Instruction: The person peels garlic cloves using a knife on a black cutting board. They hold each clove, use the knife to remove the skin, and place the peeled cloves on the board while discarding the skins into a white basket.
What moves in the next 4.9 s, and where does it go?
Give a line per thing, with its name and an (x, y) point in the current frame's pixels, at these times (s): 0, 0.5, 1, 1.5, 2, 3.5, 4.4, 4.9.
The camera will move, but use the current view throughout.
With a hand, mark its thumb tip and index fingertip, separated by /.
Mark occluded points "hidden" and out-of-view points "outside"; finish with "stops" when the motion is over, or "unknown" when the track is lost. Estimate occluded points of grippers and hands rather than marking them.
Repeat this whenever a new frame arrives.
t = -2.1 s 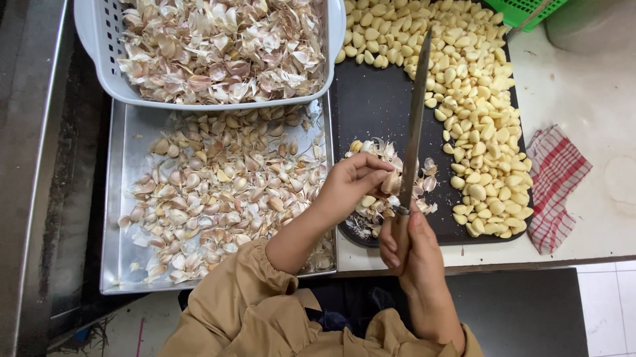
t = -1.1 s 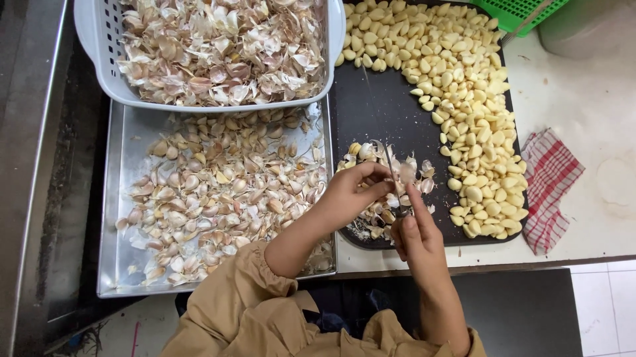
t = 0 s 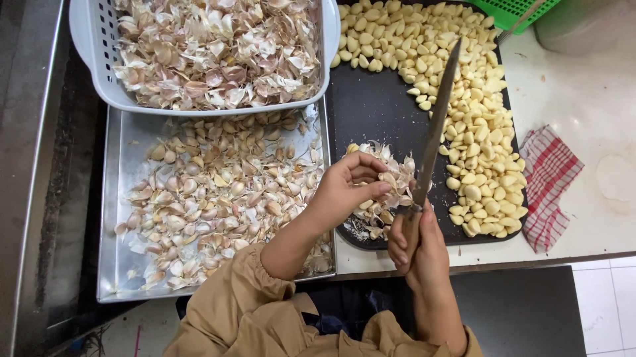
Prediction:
long knife with wooden handle: (429, 157) (407, 157) (424, 155) (414, 157) (439, 152) (439, 165) (414, 158) (439, 147)
left hand: (387, 184)/(384, 167) (385, 180)/(381, 171) (388, 185)/(380, 168) (398, 200)/(390, 177) (389, 189)/(393, 155) (412, 195)/(413, 183) (403, 191)/(409, 184) (398, 178)/(405, 174)
right hand: (432, 208)/(406, 187) (409, 218)/(398, 185) (429, 209)/(395, 213) (418, 211)/(391, 199) (437, 204)/(418, 181) (442, 220)/(433, 193) (423, 217)/(413, 191) (434, 210)/(408, 189)

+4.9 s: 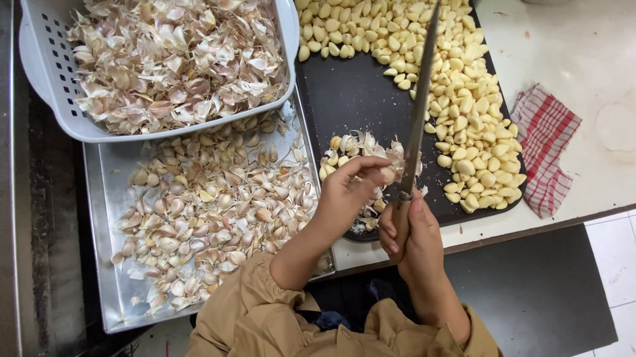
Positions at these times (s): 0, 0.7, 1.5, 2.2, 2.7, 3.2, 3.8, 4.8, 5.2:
long knife with wooden handle: (416, 132) (426, 130) (377, 151) (397, 138) (423, 134) (428, 146) (430, 148) (370, 153) (367, 157)
left hand: (378, 170)/(387, 165) (377, 170)/(391, 166) (384, 179)/(389, 168) (390, 185)/(390, 169) (377, 170)/(382, 158) (373, 179)/(375, 167) (384, 206)/(387, 204) (375, 177)/(380, 169) (372, 178)/(380, 172)
right hand: (420, 198)/(393, 179) (428, 192)/(404, 170) (405, 211)/(399, 178) (417, 193)/(392, 170) (433, 186)/(410, 163) (435, 193)/(411, 185) (438, 192)/(416, 174) (386, 207)/(390, 173) (387, 205)/(390, 176)

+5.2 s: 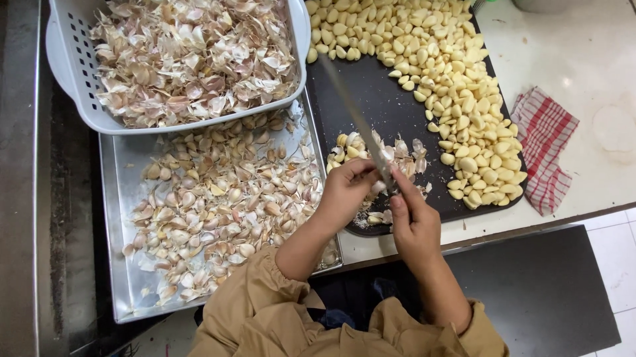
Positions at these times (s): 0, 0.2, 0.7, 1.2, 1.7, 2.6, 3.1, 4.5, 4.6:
long knife with wooden handle: (375, 151) (379, 148) (375, 156) (395, 141) (383, 147) (387, 148) (395, 137) (421, 137) (428, 137)
garlic clove: (379, 173) (385, 172) (382, 171) (384, 165) (382, 166) (389, 167) (386, 164) (371, 155) (371, 155)
left hand: (379, 172)/(387, 166) (382, 173)/(388, 165) (379, 175)/(389, 163) (376, 163)/(384, 159) (380, 170)/(384, 157) (384, 172)/(390, 151) (388, 175)/(391, 155) (370, 158)/(380, 148) (370, 157)/(377, 145)
right hand: (394, 197)/(397, 169) (399, 198)/(396, 171) (399, 195)/(396, 170) (416, 188)/(390, 171) (409, 193)/(389, 173) (406, 194)/(396, 168) (416, 185)/(388, 167) (433, 185)/(414, 164) (438, 185)/(421, 165)

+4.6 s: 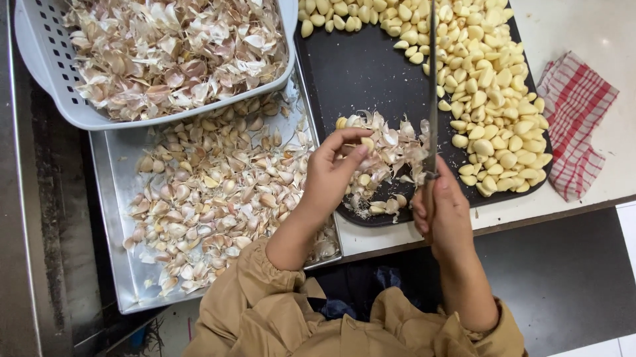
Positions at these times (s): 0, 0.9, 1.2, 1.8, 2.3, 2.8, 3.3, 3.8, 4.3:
long knife with wooden handle: (433, 121) (452, 127) (452, 128) (442, 127) (390, 146) (371, 147) (371, 138) (401, 126) (427, 140)
garlic clove: hidden hidden hidden hidden (385, 163) (376, 172) (380, 172) (386, 165) (396, 177)
left hand: (365, 147)/(373, 133) (400, 199)/(402, 190) (391, 209)/(398, 210) (393, 193)/(402, 176) (385, 172)/(385, 160) (383, 173)/(383, 165) (382, 173)/(384, 168) (389, 182)/(391, 150) (391, 180)/(393, 166)
right hand: (443, 177)/(426, 152) (461, 177)/(448, 149) (462, 178)/(446, 151) (449, 186)/(439, 158) (407, 201)/(403, 167) (400, 208)/(403, 170) (397, 205)/(400, 174) (418, 191)/(387, 169) (439, 205)/(433, 170)

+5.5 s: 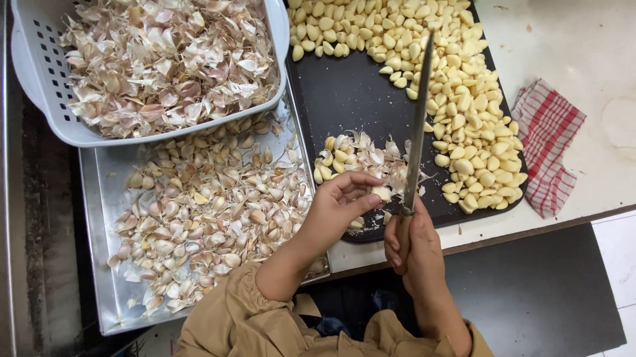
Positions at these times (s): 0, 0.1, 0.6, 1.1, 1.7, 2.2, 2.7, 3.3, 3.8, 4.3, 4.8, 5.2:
long knife with wooden handle: (415, 154) (413, 154) (397, 153) (394, 156) (412, 158) (438, 155) (457, 151) (448, 159) (374, 173) (380, 170) (402, 156) (404, 152)
garlic clove: (382, 192) (380, 190) (379, 189) (375, 186) (369, 185) hidden hidden hidden hidden hidden hidden hidden
left hand: (377, 198)/(381, 183) (375, 196)/(379, 181) (373, 195)/(374, 181) (375, 194)/(378, 177) (364, 182)/(377, 174) (364, 205)/(370, 197) (388, 225)/(390, 223) (390, 215)/(392, 204) (380, 203)/(387, 196) (382, 208)/(383, 201) (378, 199)/(382, 188) (376, 195)/(383, 184)
right hand: (420, 213)/(399, 184) (418, 218)/(397, 185) (407, 216)/(384, 193) (406, 213)/(378, 194) (422, 207)/(406, 182) (425, 207)/(414, 191) (419, 208)/(421, 202) (421, 212)/(425, 199) (395, 230)/(399, 198) (399, 232)/(394, 200) (410, 222)/(383, 194) (407, 215)/(387, 189)

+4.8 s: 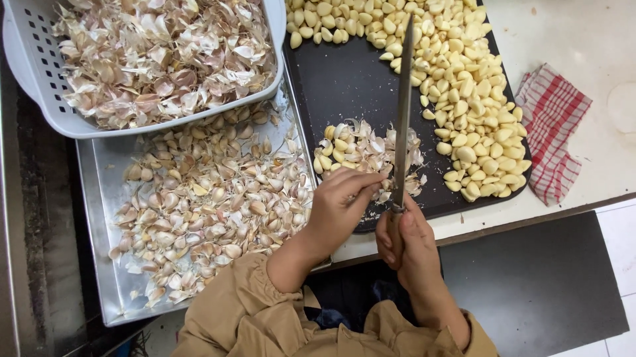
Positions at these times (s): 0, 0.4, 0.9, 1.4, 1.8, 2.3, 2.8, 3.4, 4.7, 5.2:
long knife with wooden handle: (401, 144) (404, 140) (390, 146) (405, 148) (415, 144) (434, 155) (438, 156) (399, 154) (373, 171) (404, 151)
garlic clove: (385, 183) (383, 180) (382, 177) (383, 184) (371, 191) hidden hidden hidden hidden hidden
garlic clove: hidden hidden hidden hidden hidden hidden hidden (394, 181) (382, 191) (397, 186)
left hand: (378, 188)/(382, 177) (376, 185)/(383, 173) (373, 181)/(378, 168) (374, 182)/(387, 176) (368, 175)/(377, 166) (401, 214)/(404, 211) (398, 209)/(400, 204) (390, 187)/(396, 173) (387, 194)/(381, 163) (387, 190)/(374, 161)
right hand: (411, 211)/(383, 184) (407, 204)/(387, 178) (397, 211)/(391, 177) (414, 203)/(377, 201) (421, 197)/(397, 174) (441, 198)/(419, 180) (443, 197)/(418, 179) (416, 208)/(397, 182) (401, 217)/(401, 187) (421, 209)/(400, 184)

